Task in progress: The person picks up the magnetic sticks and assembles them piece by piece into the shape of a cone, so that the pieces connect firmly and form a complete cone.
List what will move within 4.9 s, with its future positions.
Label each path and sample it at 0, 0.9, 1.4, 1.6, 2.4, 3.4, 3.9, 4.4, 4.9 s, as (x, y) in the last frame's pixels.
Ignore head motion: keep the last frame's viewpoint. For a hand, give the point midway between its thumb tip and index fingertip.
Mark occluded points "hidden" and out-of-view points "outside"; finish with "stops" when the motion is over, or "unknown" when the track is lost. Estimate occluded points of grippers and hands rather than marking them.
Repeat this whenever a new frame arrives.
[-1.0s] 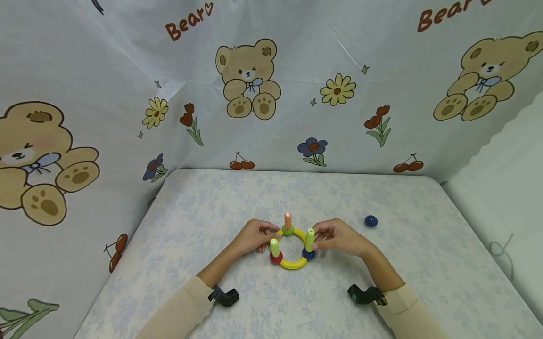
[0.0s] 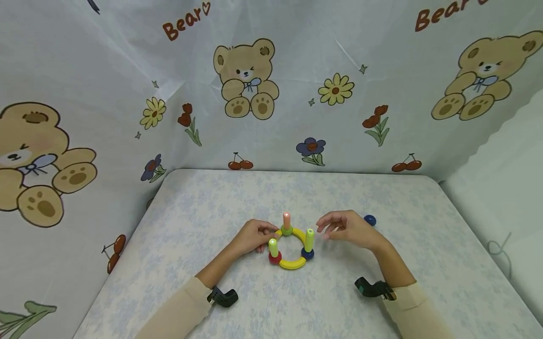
dark blue magnetic ball: (370, 219) (370, 219) (370, 219) (370, 219) (369, 221) (365, 219) (360, 214) (352, 210) (340, 214)
right hand: (325, 233) (363, 208) (378, 206) (381, 207) (376, 216) (369, 219) (364, 214) (356, 210) (344, 214)

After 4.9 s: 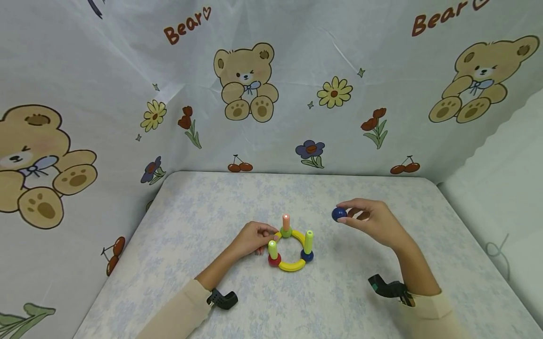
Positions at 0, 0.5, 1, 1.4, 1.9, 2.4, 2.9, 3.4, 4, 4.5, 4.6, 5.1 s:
dark blue magnetic ball: (339, 215) (324, 222) (314, 227) (312, 228) (312, 228) (311, 229) (308, 228) (302, 230) (298, 232) stops
light green magnetic stick: (273, 250) (273, 250) (273, 250) (273, 250) (273, 250) (273, 250) (276, 248) (280, 245) (281, 246) stops
left hand: (283, 236) (283, 237) (282, 236) (282, 236) (272, 227) (273, 245) (279, 251) (283, 247) (284, 247) stops
right hand: (343, 215) (327, 223) (317, 228) (315, 229) (317, 230) (314, 231) (312, 231) (306, 232) (302, 234) stops

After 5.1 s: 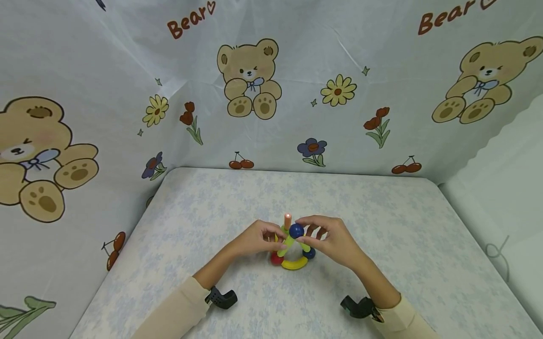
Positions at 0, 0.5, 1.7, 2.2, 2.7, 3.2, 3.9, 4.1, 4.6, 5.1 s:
left hand: (290, 246) (287, 238) (293, 224) (294, 225) (294, 225) (294, 226) (293, 226) (291, 227) (290, 229) (287, 233)
right hand: (300, 234) (304, 234) (301, 233) (300, 231) (300, 229) (299, 228) (305, 228) (309, 237) (310, 248) (312, 241)

